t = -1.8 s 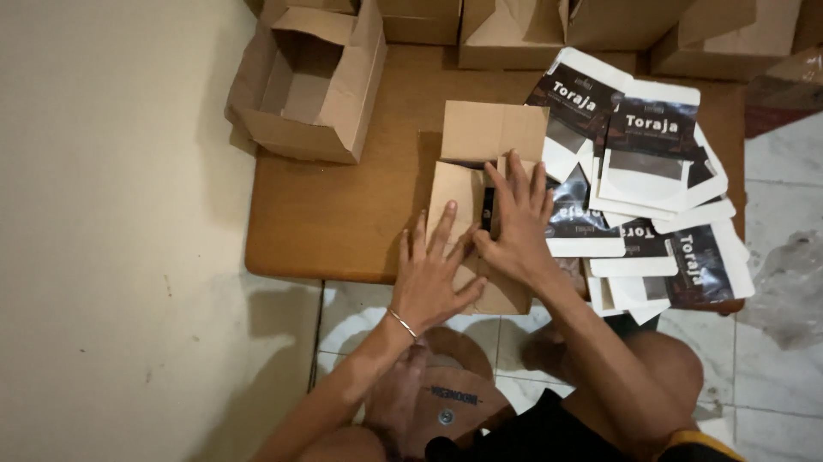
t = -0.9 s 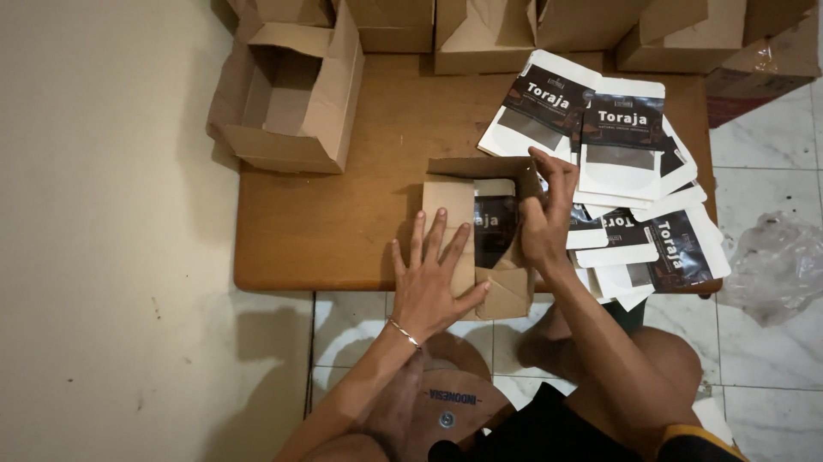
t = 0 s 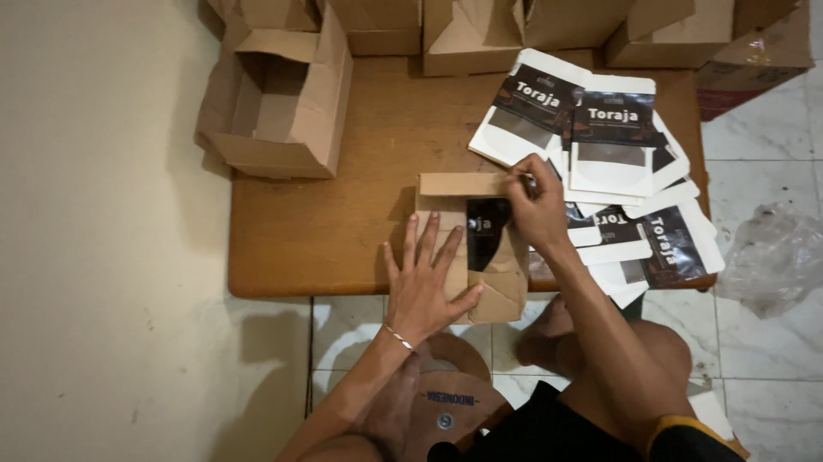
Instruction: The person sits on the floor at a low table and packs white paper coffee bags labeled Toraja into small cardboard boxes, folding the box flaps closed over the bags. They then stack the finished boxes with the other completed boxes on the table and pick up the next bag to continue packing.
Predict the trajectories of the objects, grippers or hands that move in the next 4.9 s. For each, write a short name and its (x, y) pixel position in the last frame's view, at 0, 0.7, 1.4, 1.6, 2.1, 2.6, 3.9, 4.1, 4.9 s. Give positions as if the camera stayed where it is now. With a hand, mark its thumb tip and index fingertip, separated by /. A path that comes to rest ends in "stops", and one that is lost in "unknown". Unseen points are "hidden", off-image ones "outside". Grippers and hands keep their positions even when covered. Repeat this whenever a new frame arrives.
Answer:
small cardboard box with folded flaps, packed with coffee bags: (472, 246) (471, 264) (477, 264) (472, 263) (471, 261) (480, 271) (470, 277) (468, 275) (480, 277)
left hand: (481, 289)/(462, 228) (478, 290)/(453, 236) (481, 293)/(456, 231) (476, 287)/(452, 228) (457, 270)/(448, 227) (432, 260)/(435, 211) (438, 291)/(417, 218) stops
right hand: (510, 183)/(509, 184) (506, 227)/(511, 208) (497, 214)/(503, 190) (487, 205)/(502, 182) (482, 285)/(525, 236) (485, 281)/(518, 229) (499, 285)/(532, 234) (501, 285)/(533, 235) (521, 287)/(546, 235)

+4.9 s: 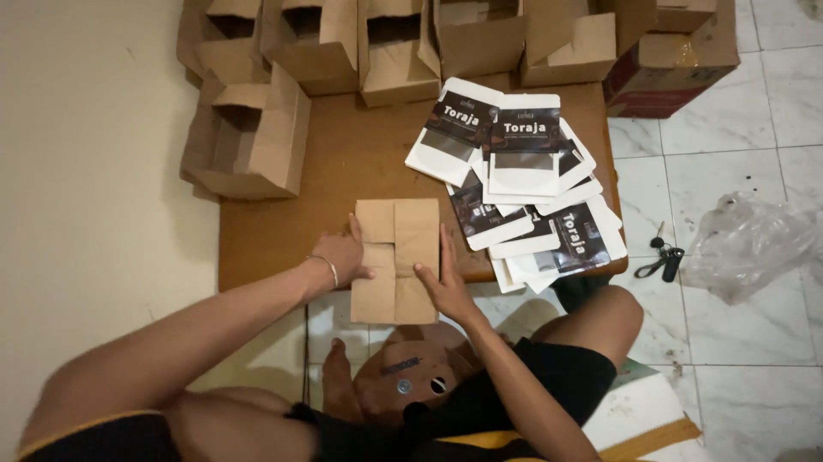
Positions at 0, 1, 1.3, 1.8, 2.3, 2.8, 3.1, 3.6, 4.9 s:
small cardboard box with folded flaps, packed with coffee bags: (396, 261) (396, 259) (389, 263) (384, 262) (384, 267) (382, 268) (382, 266) (378, 263) (372, 263)
left hand: (370, 274)/(350, 217) (378, 275)/(348, 220) (375, 282)/(350, 237) (371, 275)/(338, 220) (375, 281)/(342, 226) (375, 281)/(342, 227) (373, 280)/(340, 226) (364, 275)/(335, 230) (383, 270)/(365, 228)
right hand: (415, 265)/(440, 221) (416, 263)/(440, 223) (406, 267)/(431, 227) (400, 264)/(429, 228) (396, 268)/(425, 229) (393, 272)/(421, 231) stops

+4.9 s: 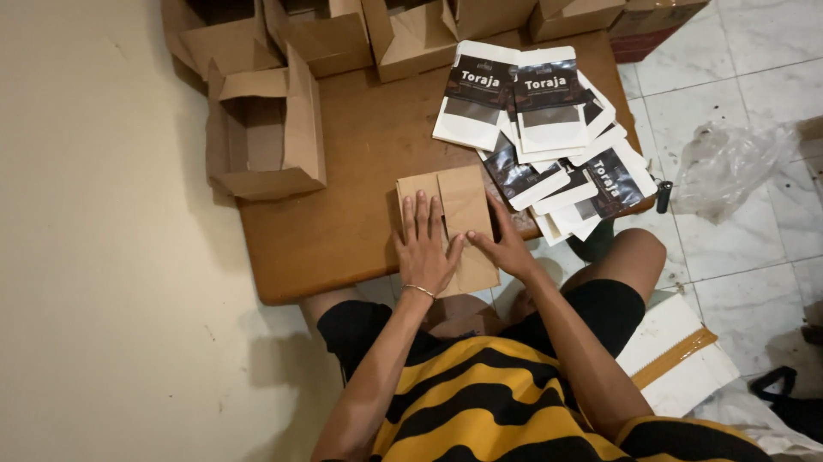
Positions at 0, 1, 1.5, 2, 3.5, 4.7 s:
small cardboard box with folded flaps, packed with coffee bags: (447, 231) (449, 227) (420, 208) (419, 208) (365, 237) (336, 241)
open empty cardboard box: (266, 130) (266, 130) (266, 130) (266, 130) (266, 130) (307, 122)
left hand: (463, 236)/(437, 196) (457, 235)/(418, 194) (418, 205)/(388, 172) (407, 197)/(384, 166) (351, 239)/(315, 217) (358, 233)/(312, 212)
right hand: (468, 235)/(484, 191) (458, 245)/(488, 199) (438, 219)/(462, 178) (445, 211)/(458, 177) (390, 242)/(404, 205) (350, 154)/(347, 145)

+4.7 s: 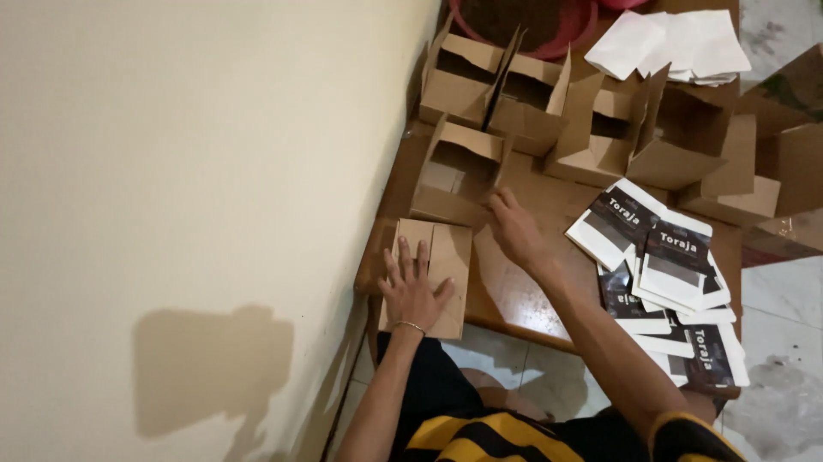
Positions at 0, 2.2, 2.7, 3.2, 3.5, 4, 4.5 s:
small cardboard box with folded flaps, packed with coffee bags: (428, 278) (428, 183) (430, 181) (435, 179) (437, 178) (427, 170) (427, 170)
open empty cardboard box: (460, 175) (557, 272) stops
left hand: (452, 282)/(422, 243) (452, 186)/(422, 153) (448, 182)/(422, 145) (451, 180)/(427, 145) (452, 181)/(429, 145) (486, 314)/(469, 284) (478, 301)/(460, 280)

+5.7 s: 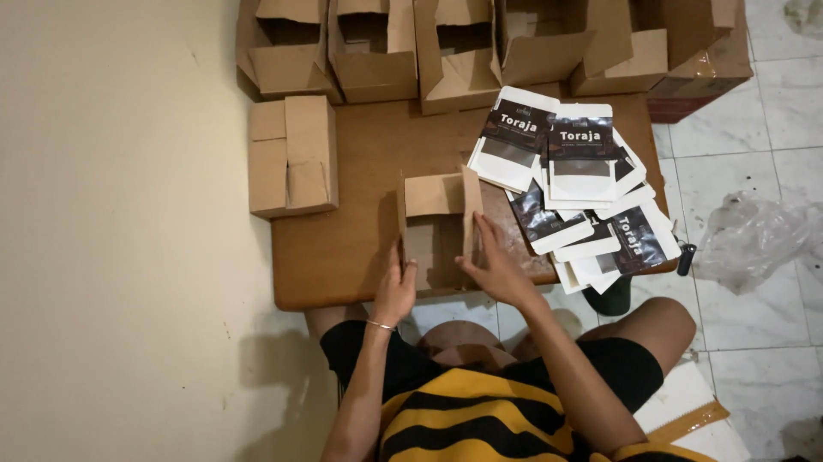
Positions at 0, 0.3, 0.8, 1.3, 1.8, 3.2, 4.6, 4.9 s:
open empty cardboard box: (437, 234) (437, 234) (443, 234) (445, 232) (429, 246) (289, 272) (298, 263) (295, 270)
open empty cardboard box: (285, 50) (285, 50) (285, 50) (285, 50) (285, 50) (285, 50) (287, 30) (258, 18)
left hand: (415, 261)/(396, 241) (418, 262)/(398, 242) (422, 263)/(397, 239) (421, 261)/(394, 237) (410, 271)/(387, 250) (368, 293)/(342, 267) (360, 264)/(360, 263) (356, 263)/(357, 262)
right hand: (454, 258)/(472, 210) (466, 261)/(476, 213) (474, 255)/(485, 213) (487, 254)/(493, 221) (460, 266)/(474, 228) (411, 240)/(390, 230) (338, 57)/(329, 41) (309, 18)/(300, 6)

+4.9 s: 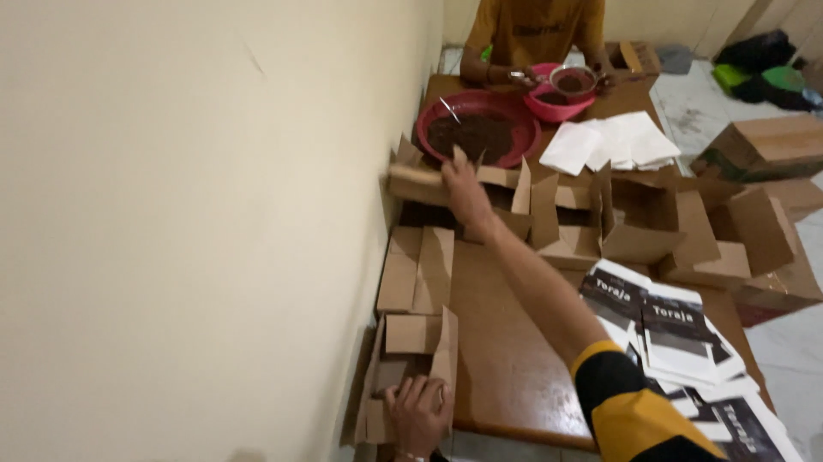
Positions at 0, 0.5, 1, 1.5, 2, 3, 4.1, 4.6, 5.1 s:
small cardboard box with folded flaps, packed with coffee bags: (417, 271) (417, 271) (417, 271) (425, 225) (430, 213) (427, 207) (420, 203) stops
open empty cardboard box: (409, 375) (412, 369) (397, 354) (403, 317) (419, 305) (399, 285) (381, 285) (390, 288) (400, 288)
open empty cardboard box: (430, 176) (517, 139) (573, 358) (528, 402) (527, 390) (530, 385) (529, 385) (524, 386) (531, 388)
left hand: (443, 389)/(442, 389) (447, 438)/(431, 385) (443, 403)/(423, 359) (443, 357)/(424, 322) (457, 355)/(442, 317) (438, 328)/(419, 293) (438, 267)/(435, 250) (430, 307)/(435, 286) (500, 346)/(479, 319)
right hand: (448, 185)/(445, 176) (580, 207)/(584, 202) (632, 445)/(635, 432) outside outside (568, 461)/(574, 451) outside/(573, 392) outside/(567, 402) outside/(579, 401)

